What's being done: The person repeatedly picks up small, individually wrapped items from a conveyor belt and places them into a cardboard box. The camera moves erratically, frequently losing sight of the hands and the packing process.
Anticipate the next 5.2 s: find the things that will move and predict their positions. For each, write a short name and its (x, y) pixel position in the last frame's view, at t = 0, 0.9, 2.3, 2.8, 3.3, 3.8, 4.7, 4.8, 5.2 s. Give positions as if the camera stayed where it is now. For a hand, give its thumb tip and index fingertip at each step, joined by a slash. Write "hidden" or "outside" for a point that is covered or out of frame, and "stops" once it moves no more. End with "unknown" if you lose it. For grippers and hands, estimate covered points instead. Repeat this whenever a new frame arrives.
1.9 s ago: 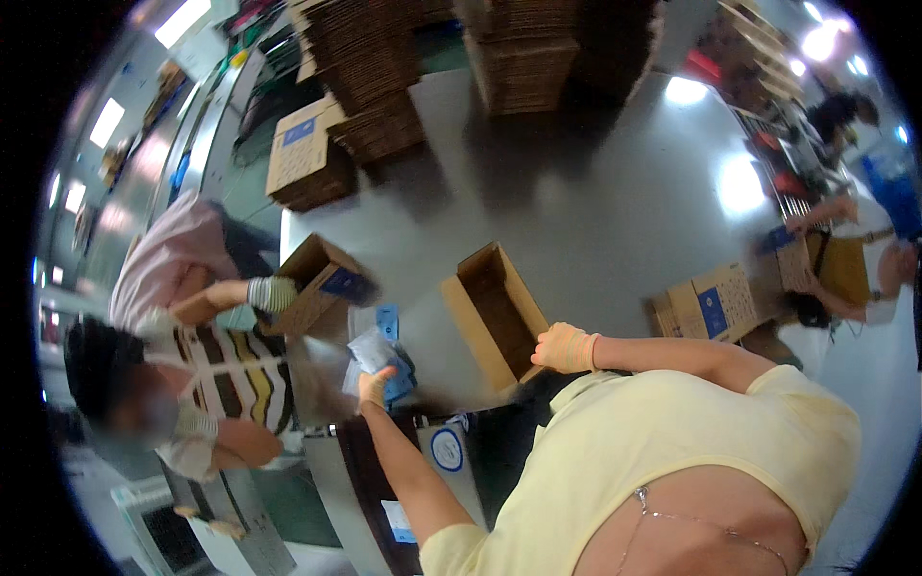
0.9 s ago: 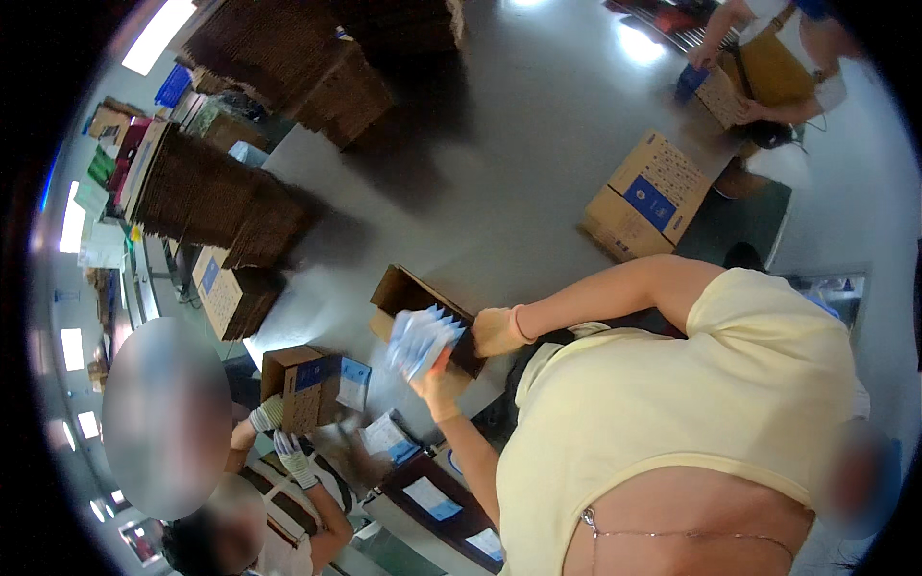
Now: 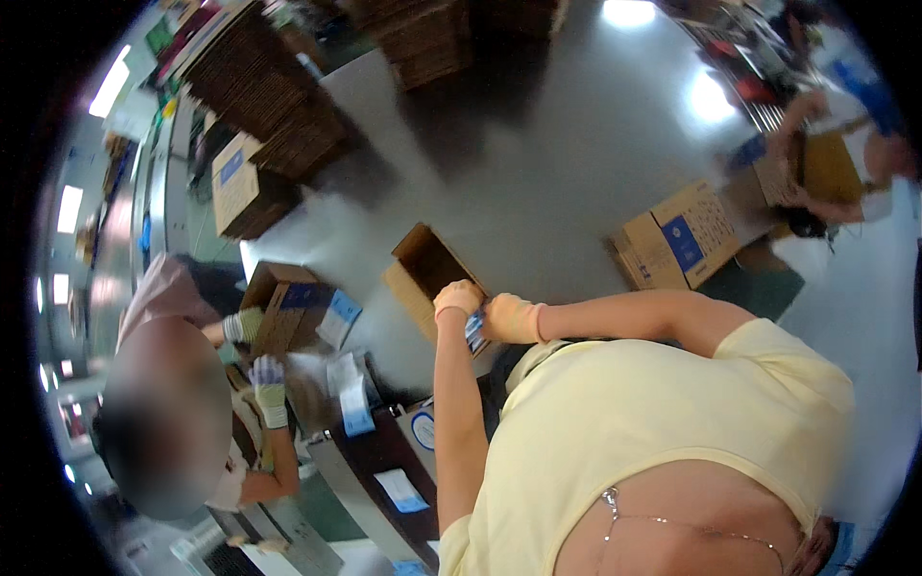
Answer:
bunch of blue and white packets: hidden hidden (418, 501) (430, 518) (354, 384) (380, 354) (455, 272) (453, 296) (474, 297)
left hand: (472, 289)/(469, 292) (455, 413)/(434, 414) (420, 519)/(416, 519) (444, 524)/(427, 524) (350, 395)/(340, 400) (410, 335)/(397, 322) (463, 289)/(429, 241) (457, 258)/(443, 237) (464, 261)/(458, 273)

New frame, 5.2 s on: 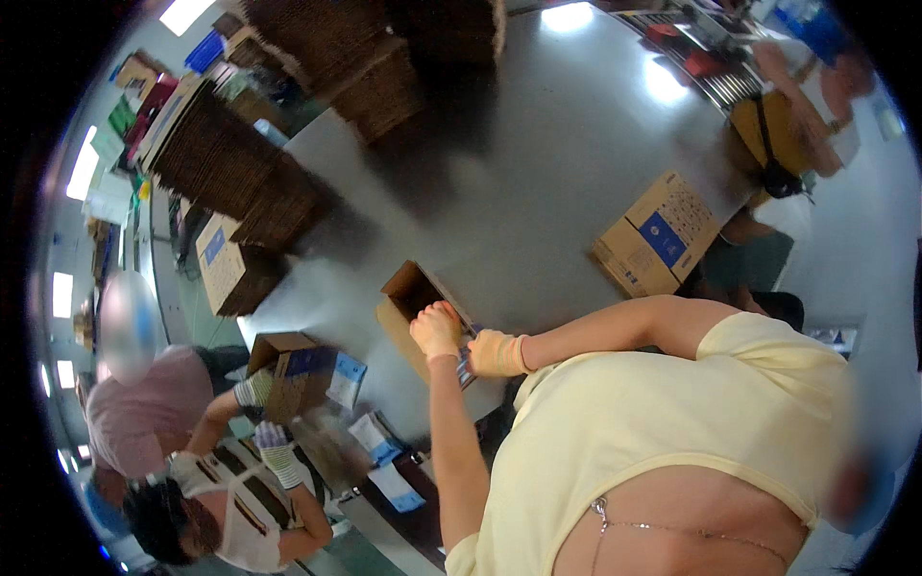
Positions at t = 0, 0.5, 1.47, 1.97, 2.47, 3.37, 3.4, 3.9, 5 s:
brown cardboard box with blue label: (422, 317) (427, 335) (433, 324) (433, 324) (431, 323) (433, 326) (432, 327) (417, 341) (435, 315)
bunch of blue and white packets: (461, 337) (439, 331) stops
bunch of blue and white packets: hidden hidden hidden hidden hidden (372, 490) (366, 481) hidden (415, 291)
left hand: (445, 305)/(442, 317) (438, 408)/(427, 406) (473, 444)/(461, 450) (474, 444)/(460, 449) (473, 444)/(460, 449) (372, 496)/(372, 494) (362, 485)/(363, 483) (416, 387)/(400, 376) (421, 313)/(412, 299)

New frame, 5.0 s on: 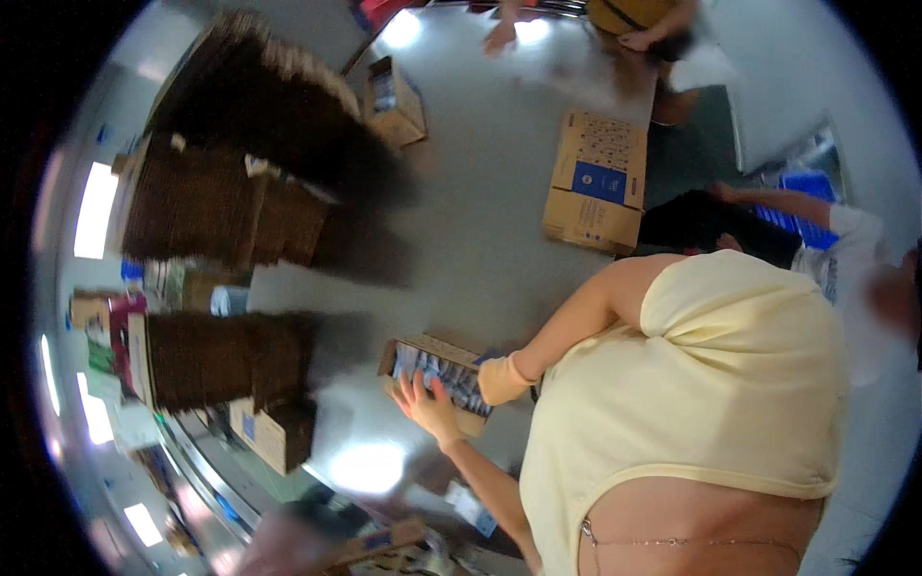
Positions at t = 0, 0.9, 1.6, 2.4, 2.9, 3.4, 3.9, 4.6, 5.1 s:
brown cardboard box with blue label: (438, 380) (593, 48) stops
brown cardboard box with blue label: (598, 180) (612, 184) (515, 247) (496, 379) (467, 361) (475, 396) (467, 403) (470, 400) (470, 393)
left hand: (431, 379)/(417, 372) (558, 221)/(543, 206) (522, 315)/(538, 306) (469, 406)/(459, 407) (473, 401)/(472, 382) (482, 419)/(470, 425) (499, 420)/(457, 438) (519, 446)/(498, 444) outside
right hand: (503, 393)/(502, 388) (640, 229)/(651, 228) (565, 290)/(579, 251) (523, 375)/(499, 368) (564, 372)/(530, 340) (543, 417)/(545, 408) (551, 403)/(551, 399) (546, 401)/(540, 397) (545, 397)/(538, 392)

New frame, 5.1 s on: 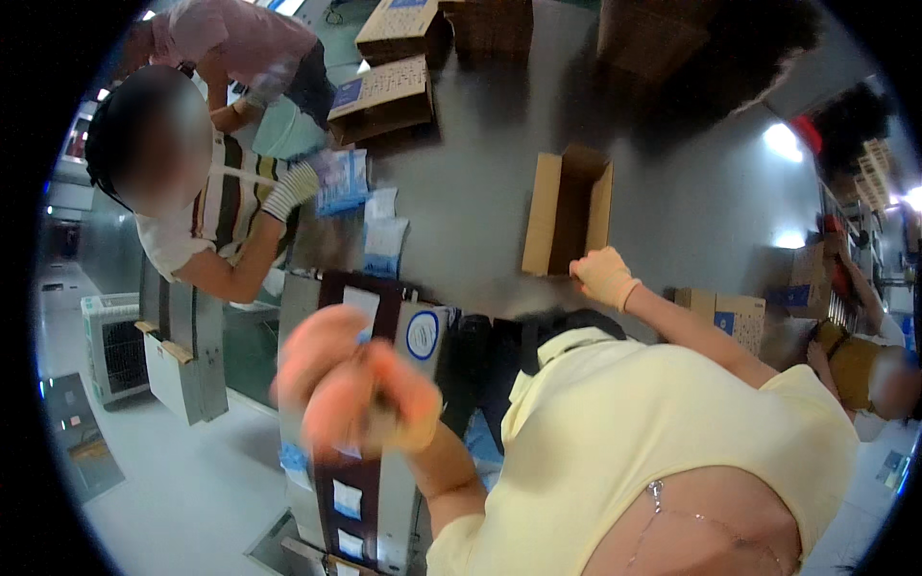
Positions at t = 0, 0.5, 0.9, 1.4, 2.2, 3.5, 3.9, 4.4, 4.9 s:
brown cardboard box with blue label: (569, 213) (565, 213) (568, 209) (566, 217) (549, 205) (529, 203) (546, 213) stops
bunch of blue and white packets: hidden hidden hidden (356, 299) hidden (529, 269) (551, 248) stops
bunch of blue and white packets: hidden hidden hidden hidden hidden hidden (345, 379) (377, 249) (495, 206)
left hand: (387, 335)/(367, 360) (554, 430)/(574, 404) (639, 332)/(660, 317) (331, 307)/(326, 296) (482, 237)/(491, 208) (557, 238)/(543, 240) (347, 375)/(328, 365) (384, 256)/(378, 246) (486, 229)/(481, 211)
right hand: (580, 284)/(583, 277) (577, 284)/(579, 276) (574, 298)/(579, 298) (577, 292)/(582, 283) (563, 280)/(563, 273) (544, 283)/(549, 281) (566, 281)/(563, 278) stops

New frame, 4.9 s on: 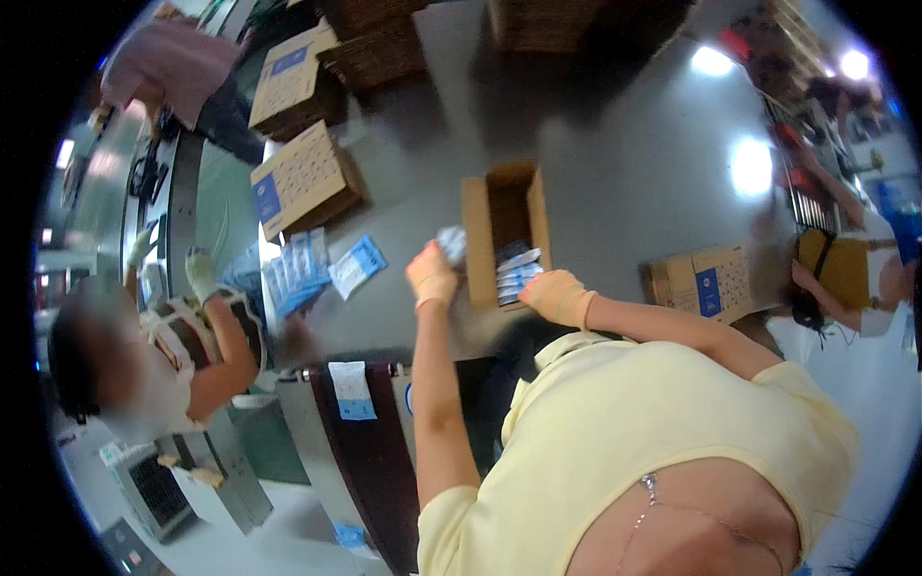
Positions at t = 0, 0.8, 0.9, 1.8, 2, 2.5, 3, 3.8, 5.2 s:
brown cardboard box with blue label: (506, 235) (514, 222) (513, 228) (507, 238) (502, 239) (503, 237) (504, 238) (508, 233) (725, 194)
bunch of blue and white packets: (451, 245) (511, 227) (516, 233) (516, 242) (516, 242) (516, 242) (516, 242) (516, 242) hidden
bunch of blue and white packets: hidden hidden hidden hidden (402, 520) (381, 493) (384, 478) (446, 274) hidden
left hand: (449, 270)/(439, 254) (512, 261)/(487, 197) (510, 263)/(491, 194) (404, 375)/(382, 359) (379, 500)/(362, 495) (388, 504)/(370, 500) (388, 485)/(365, 481) (438, 291)/(427, 270) (521, 261)/(520, 244)
right hand: (540, 301)/(535, 300) (531, 305)/(526, 301) (531, 305)/(527, 302) (546, 298)/(541, 292) (543, 300)/(539, 293) (543, 301)/(540, 295) (544, 298)/(541, 295) (534, 304)/(531, 302) (688, 229)/(690, 229)

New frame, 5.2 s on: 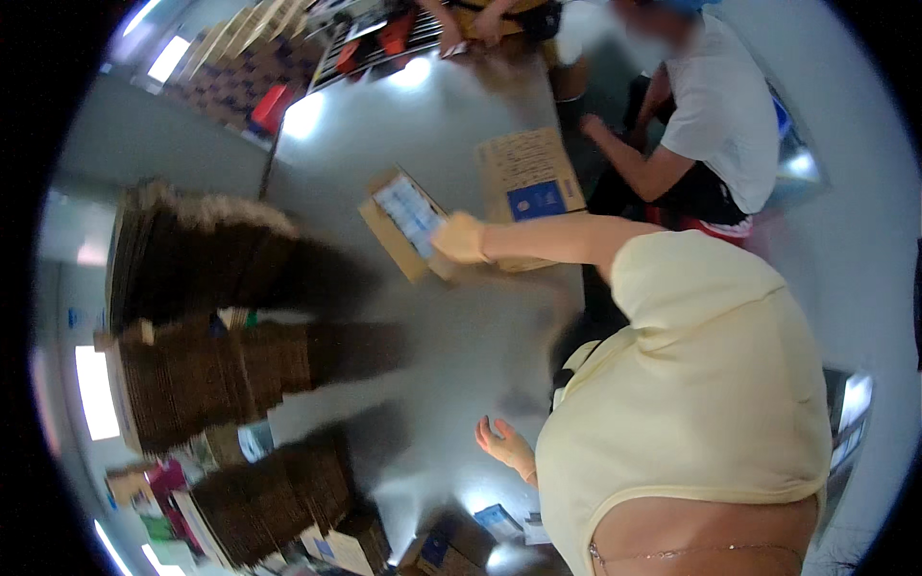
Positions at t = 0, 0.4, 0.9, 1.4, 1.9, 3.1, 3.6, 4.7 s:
brown cardboard box with blue label: (406, 220) outside outside outside outside outside outside hidden
brown cardboard box with blue label: (530, 190) (512, 203) (481, 198) (508, 282) (563, 306) (546, 310) (540, 315) (535, 305)
left hand: (497, 421)/(483, 418) (490, 273)/(469, 261) (496, 254)/(501, 252) (572, 305)/(565, 301) (569, 323)/(572, 334) (559, 330)/(554, 332) (567, 316)/(541, 345) (671, 350)/(672, 370)
right hand: (455, 249)/(455, 244) (548, 198)/(551, 187) (544, 203)/(553, 165) (574, 254)/(545, 256) (575, 257)/(561, 275) (604, 257)/(599, 259) (604, 259)/(598, 261) (599, 267)/(592, 266)

